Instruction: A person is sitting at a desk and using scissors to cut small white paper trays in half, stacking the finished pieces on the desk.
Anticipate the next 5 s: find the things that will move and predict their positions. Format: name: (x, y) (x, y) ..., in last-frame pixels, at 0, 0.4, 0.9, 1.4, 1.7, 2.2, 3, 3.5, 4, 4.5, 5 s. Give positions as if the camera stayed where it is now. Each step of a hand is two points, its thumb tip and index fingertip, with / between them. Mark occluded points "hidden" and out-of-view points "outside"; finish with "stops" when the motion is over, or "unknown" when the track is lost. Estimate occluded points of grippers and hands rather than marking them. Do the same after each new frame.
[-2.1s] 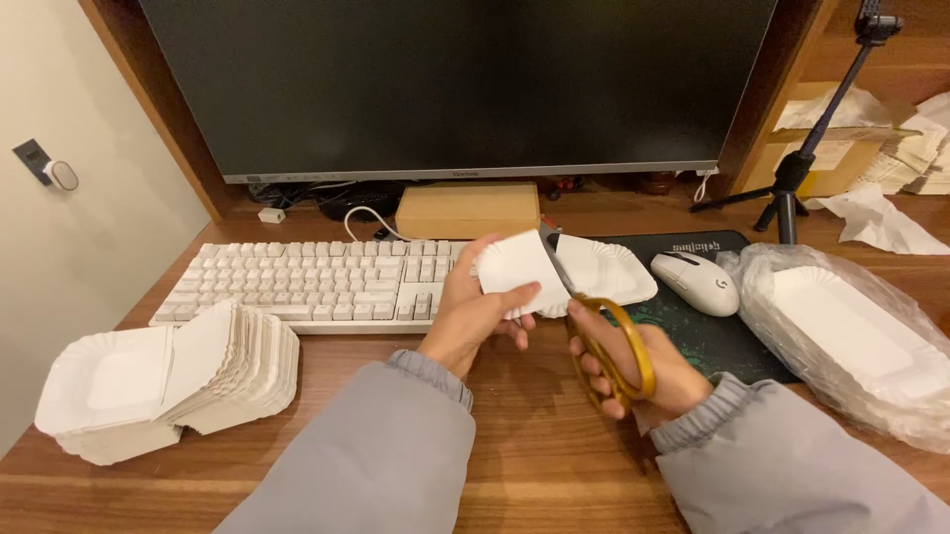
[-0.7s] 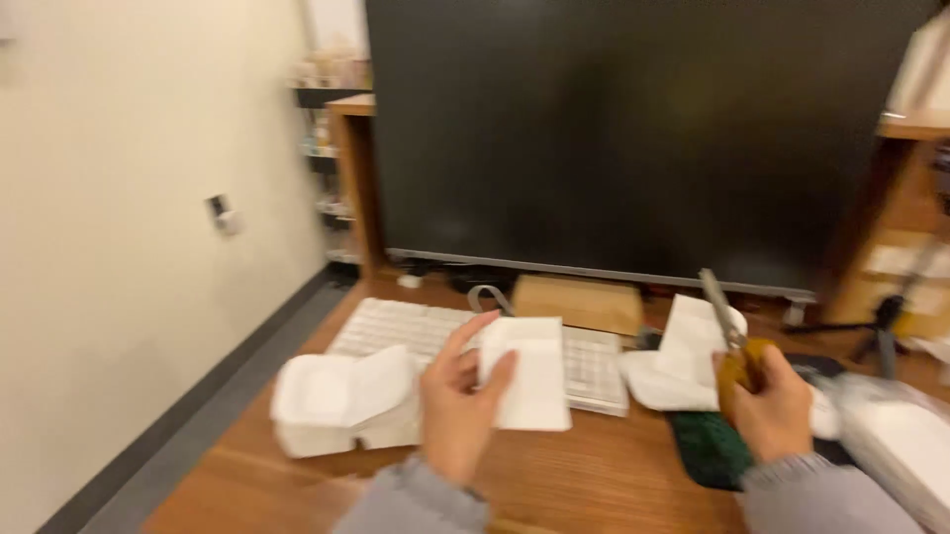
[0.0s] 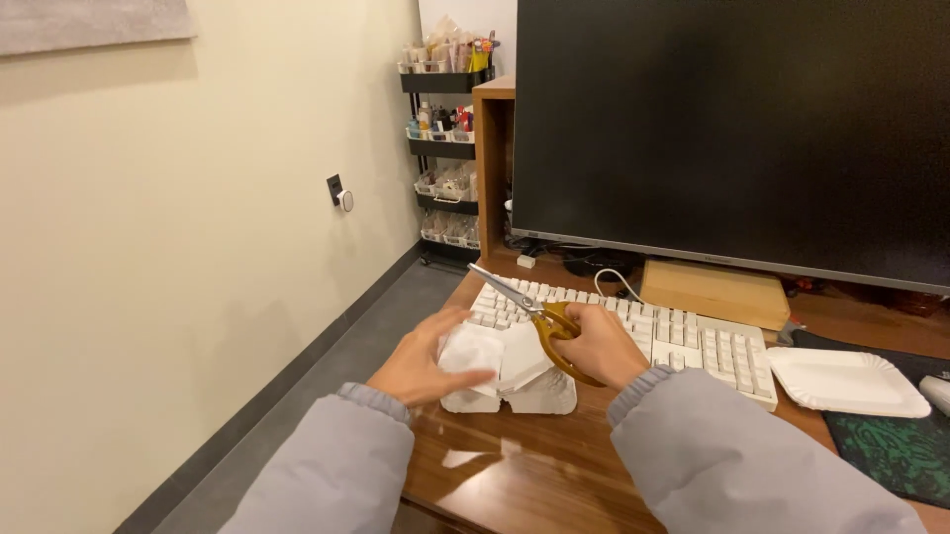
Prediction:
gold-handled scissors: (543, 316) (544, 312) (541, 319) (784, 340) (914, 365) (871, 378) (898, 374) (912, 369) outside (841, 372) (822, 385)
white paper tray: (849, 381) (849, 381) (849, 381) (849, 381) (849, 381) (849, 381) (844, 369) (855, 360) (853, 342) (787, 256) (787, 270)
left hand: (489, 383)/(471, 316) (494, 392)/(482, 321) (512, 397)/(492, 324) (540, 400)/(528, 315) (772, 374)/(773, 354) (792, 405)/(796, 350) (802, 411)/(791, 345) (824, 395)/(804, 348) (798, 349)/(794, 332) (755, 291)/(687, 243) (769, 303)/(684, 256)
right hand: (556, 352)/(557, 341) (557, 345)/(561, 335) (556, 350)/(565, 338) (800, 381)/(821, 365) (882, 371)/(895, 382) (884, 408)/(915, 401) (912, 411)/(927, 392) (926, 406)/(936, 387) (913, 361)/(947, 375) (825, 405)/(827, 379) (822, 394)/(777, 407)

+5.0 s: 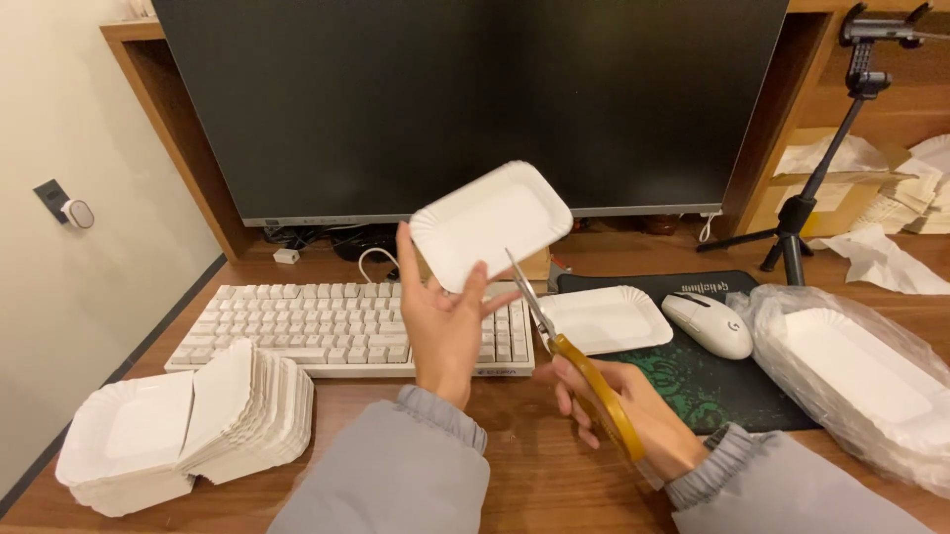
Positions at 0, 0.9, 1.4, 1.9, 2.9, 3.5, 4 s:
gold-handled scissors: (561, 346) (570, 335) (572, 335) (572, 342) (574, 340) (580, 338) (583, 346)
white paper tray: (490, 225) (535, 244) (536, 246) (537, 248) (548, 261) (554, 283) (549, 302)
left hand: (484, 268)/(396, 227) (516, 289)/(441, 228) (518, 292)/(447, 229) (519, 297)/(449, 237) (532, 299)/(473, 235) (544, 315)/(489, 250) (548, 327)/(499, 260)
right hand: (556, 359)/(530, 379) (568, 343)/(537, 370) (563, 340)/(551, 387) (558, 356)/(572, 407) (563, 350)/(556, 398) (563, 347)/(592, 409) (568, 352)/(568, 404)

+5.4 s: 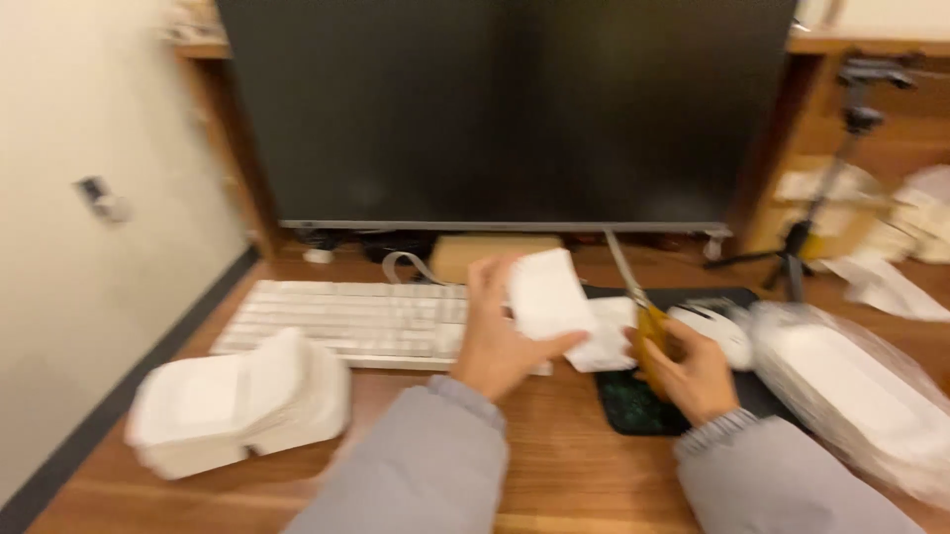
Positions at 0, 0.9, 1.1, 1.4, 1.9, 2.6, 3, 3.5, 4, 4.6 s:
gold-handled scissors: (644, 311) (289, 341) (292, 345) (304, 347) (568, 312) (646, 314) (652, 308) (709, 279) (672, 284) (575, 337)
white paper tray: (546, 295) (211, 395) (216, 396) (228, 395) (186, 394) stops
white paper tray half: (604, 334) (253, 382) (254, 381) (259, 380) (270, 365) stops
white paper tray: (620, 330) (620, 330) (620, 330) (620, 330) (620, 330) (620, 330) (596, 321) (608, 289) (553, 287) (484, 217)
left hand: (586, 336)/(526, 254) (192, 441)/(182, 354) (211, 442)/(190, 352) (244, 441)/(222, 363) (300, 413)/(304, 364) (568, 370)/(566, 313) (570, 374)/(561, 314) (579, 335)/(566, 294) (532, 298)/(525, 287) (485, 258)/(463, 234)
right hand: (624, 347)/(631, 333) (310, 376)/(305, 350) (311, 379)/(309, 347) (323, 380)/(322, 352) (583, 352)/(588, 345) (650, 340)/(678, 339) (657, 337)/(683, 347) (668, 303)/(679, 296) (623, 307)/(644, 310) (569, 351)/(548, 367)

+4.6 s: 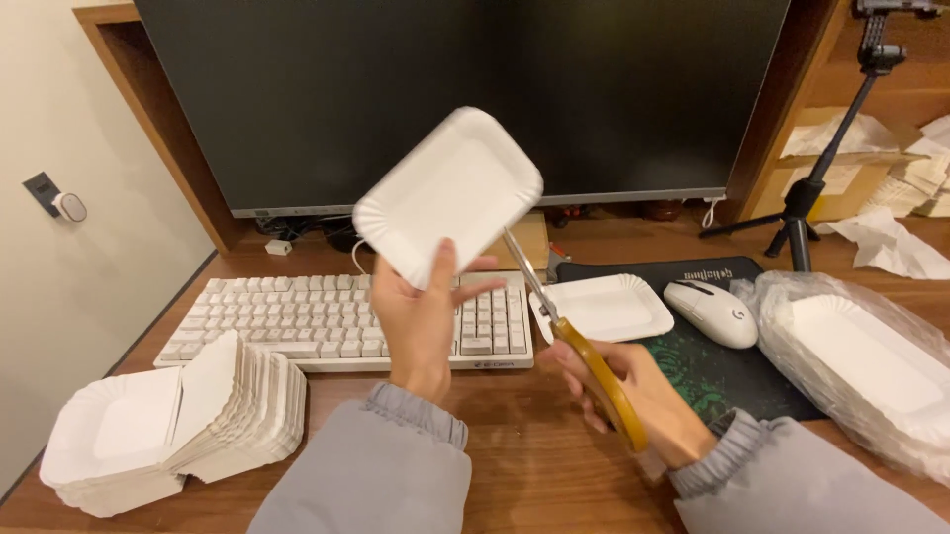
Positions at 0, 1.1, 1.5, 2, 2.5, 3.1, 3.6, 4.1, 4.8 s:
gold-handled scissors: (563, 329) (560, 327) (562, 327) (562, 328) (562, 336) (558, 342) (562, 342) (568, 339) (577, 346)
white paper tray: (448, 196) (511, 230) (513, 232) (514, 232) (511, 246) (511, 260) (523, 273) (539, 285) (547, 298)
left hand: (451, 245)/(425, 218) (498, 268)/(493, 250) (499, 268)/(496, 250) (499, 269)/(497, 255) (500, 281)/(494, 266) (506, 293)/(448, 235) (521, 305)/(453, 241) (537, 316)/(485, 250) (548, 328)/(502, 262)
right hand: (555, 347)/(534, 364) (555, 338)/(560, 392) (553, 339)/(548, 387) (556, 338)/(537, 382) (551, 354)/(566, 398) (548, 352)/(547, 402) (549, 352)/(565, 408) (554, 343)/(556, 403) (556, 351)/(557, 407)

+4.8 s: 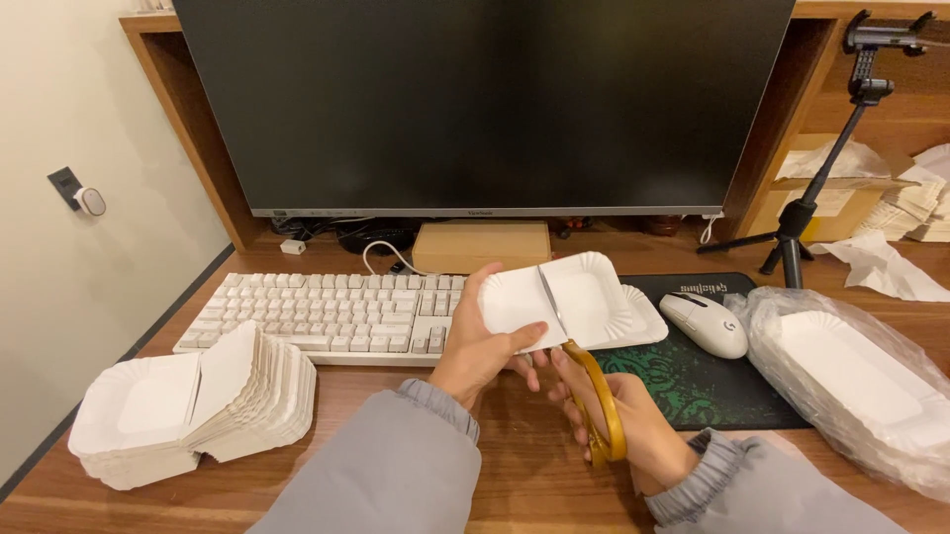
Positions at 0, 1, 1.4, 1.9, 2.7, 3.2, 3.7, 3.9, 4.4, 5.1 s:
gold-handled scissors: (573, 349) (578, 370) (646, 285) (667, 285) (207, 310) (261, 307) (641, 284) (672, 264) (628, 302) (653, 291)
white paper tray: (546, 301) (516, 318) (495, 275) (436, 332) (194, 384) (196, 381) (149, 394) (130, 399) stops
white paper tray half: hidden (583, 329) (582, 327) (610, 319) (207, 366) (217, 367) stops
white paper tray: (638, 316) (638, 316) (638, 316) (638, 316) (638, 316) (638, 316) (638, 316) (638, 316) (638, 316) (585, 310)
left hand: (547, 331)/(505, 267) (541, 337)/(505, 296) (505, 259)/(470, 273) (448, 412)/(389, 277) (141, 452)/(131, 359) (151, 465)/(158, 342) (236, 406)/(234, 286) (483, 345)/(485, 296) (540, 348)/(545, 304) (543, 360)/(541, 307)
right hand: (553, 353)/(553, 406) (557, 340)/(554, 397) (624, 297)/(630, 326) (684, 341)/(645, 306) (185, 358)/(224, 341) (247, 359)/(265, 331) (616, 307)/(633, 305) (642, 284)/(661, 285) (641, 334)/(660, 326) (651, 323)/(672, 313)

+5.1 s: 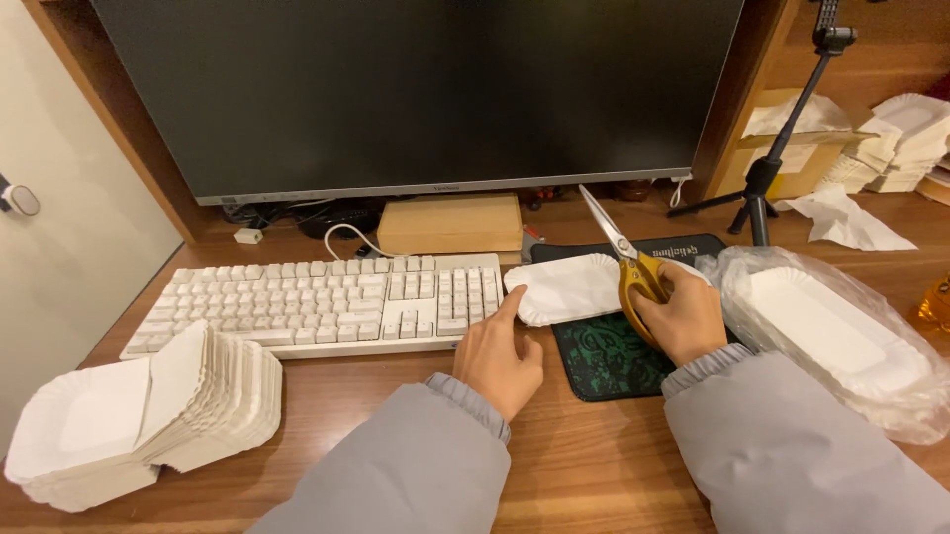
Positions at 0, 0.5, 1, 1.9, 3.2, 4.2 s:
gold-handled scissors: (631, 263) (642, 252) (711, 240) (550, 298) (550, 298) (543, 322)
white paper tray: (566, 288) (570, 279) (574, 238) (438, 189) (505, 208) (493, 248)
left hand: (527, 342)/(520, 287) (529, 332)/(522, 288) (513, 281)/(471, 245) (425, 235)/(424, 214) (472, 246)/(483, 236) (485, 283)/(433, 231)
right hand: (631, 295)/(650, 283) (634, 287)/(657, 283) (637, 266)/(672, 272) (552, 303)/(529, 344) (548, 306)/(538, 353) (529, 327)/(543, 384)

